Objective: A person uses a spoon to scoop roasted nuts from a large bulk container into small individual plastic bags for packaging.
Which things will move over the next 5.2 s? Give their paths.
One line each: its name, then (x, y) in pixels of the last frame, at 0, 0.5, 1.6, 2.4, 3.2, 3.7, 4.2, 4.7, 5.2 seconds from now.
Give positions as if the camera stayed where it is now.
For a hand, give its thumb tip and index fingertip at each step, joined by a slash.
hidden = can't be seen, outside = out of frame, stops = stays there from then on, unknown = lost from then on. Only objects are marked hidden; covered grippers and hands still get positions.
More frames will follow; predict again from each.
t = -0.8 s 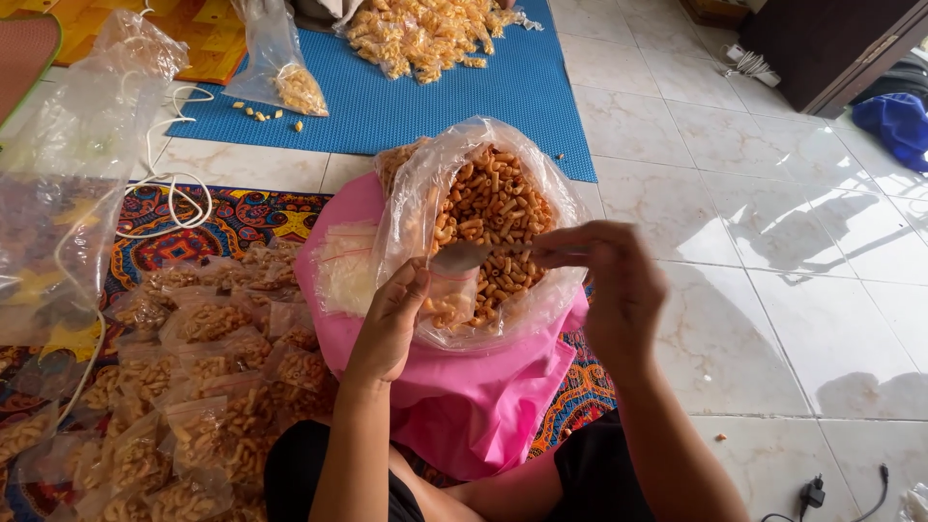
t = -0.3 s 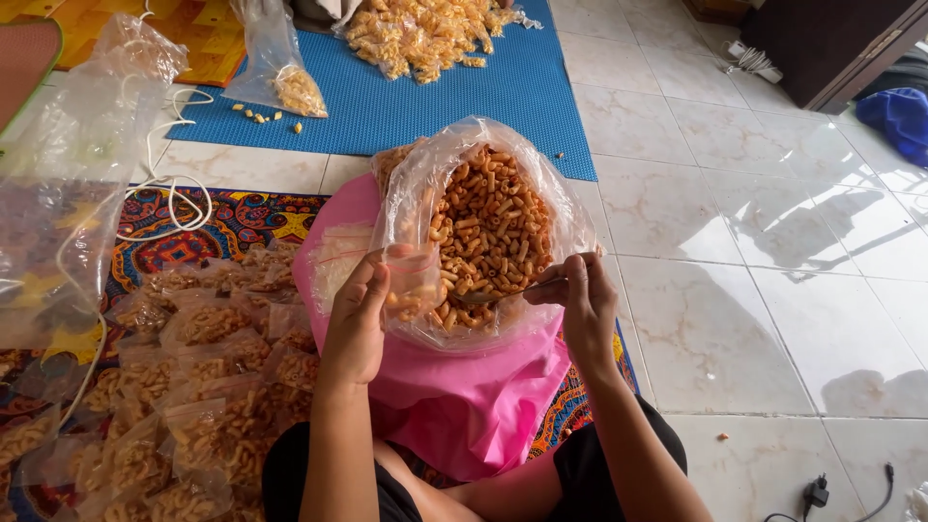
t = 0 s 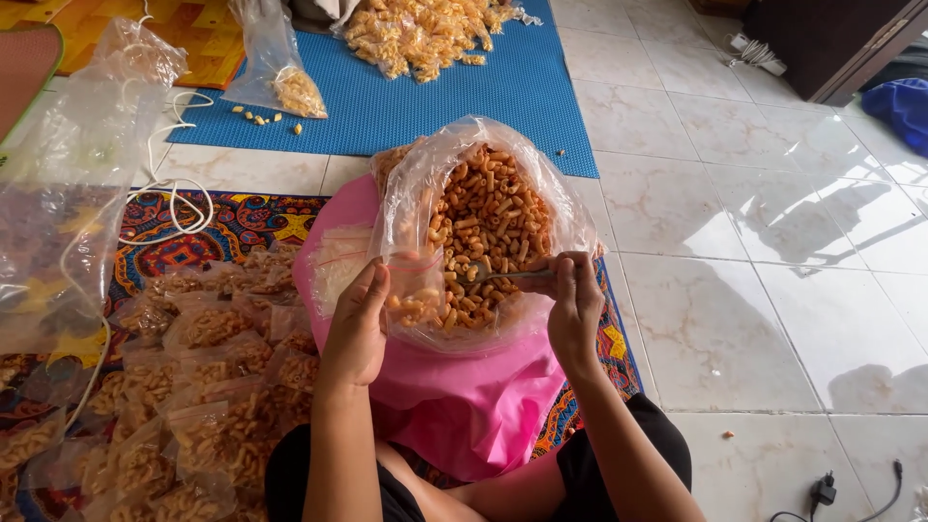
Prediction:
metal spoon: (510, 274) (544, 251) (493, 240) (546, 248) (494, 273) (536, 257) (491, 267) (551, 257) (515, 262)
small clear zip bag of nuts: (415, 290) (440, 303) (450, 305) (421, 302) (402, 294) (434, 304) (453, 314) (426, 301) (423, 300)
left hand: (384, 261)/(412, 243) (410, 274)/(447, 271) (421, 274)/(445, 275) (394, 264)/(424, 255) (367, 263)/(394, 251) (408, 267)/(434, 259) (430, 276)/(451, 278) (399, 265)/(423, 257) (397, 266)/(420, 266)
right hand: (575, 258)/(551, 266) (643, 240)/(617, 242) (551, 199)/(528, 200) (677, 230)/(637, 227) (561, 266)/(537, 276) (636, 252)/(609, 254) (575, 259)/(541, 253) (634, 245)/(602, 247) (572, 272)/(551, 275)

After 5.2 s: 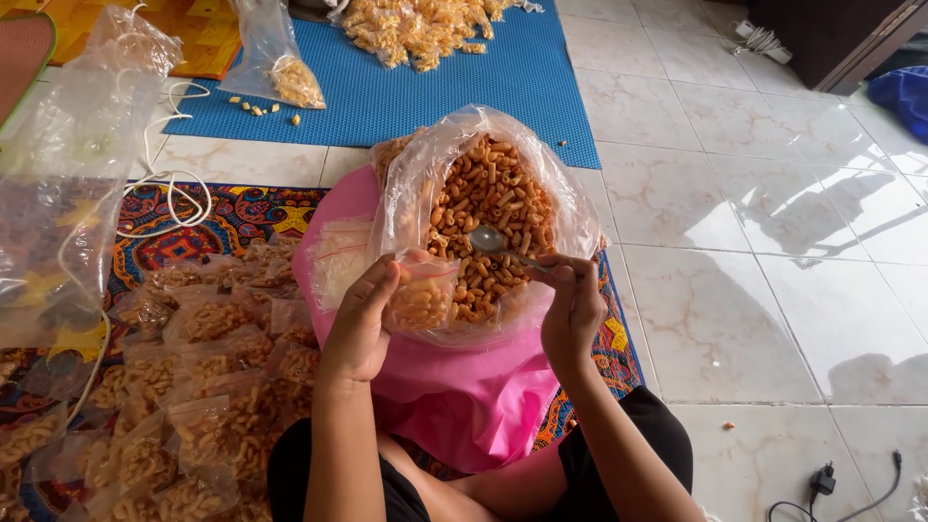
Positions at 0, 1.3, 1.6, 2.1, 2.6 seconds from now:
metal spoon: (515, 255) (496, 244) (497, 241) (501, 262) (503, 252)
small clear zip bag of nuts: (422, 294) (441, 299) (439, 299) (442, 303) (451, 307)
left hand: (396, 260)/(418, 261) (423, 267)/(446, 261) (421, 260)/(448, 255) (423, 274)/(450, 265) (441, 294)/(452, 283)
right hand: (573, 265)/(551, 268) (594, 256)/(561, 251) (603, 252)/(567, 246) (600, 247)/(569, 247) (602, 245)/(583, 244)

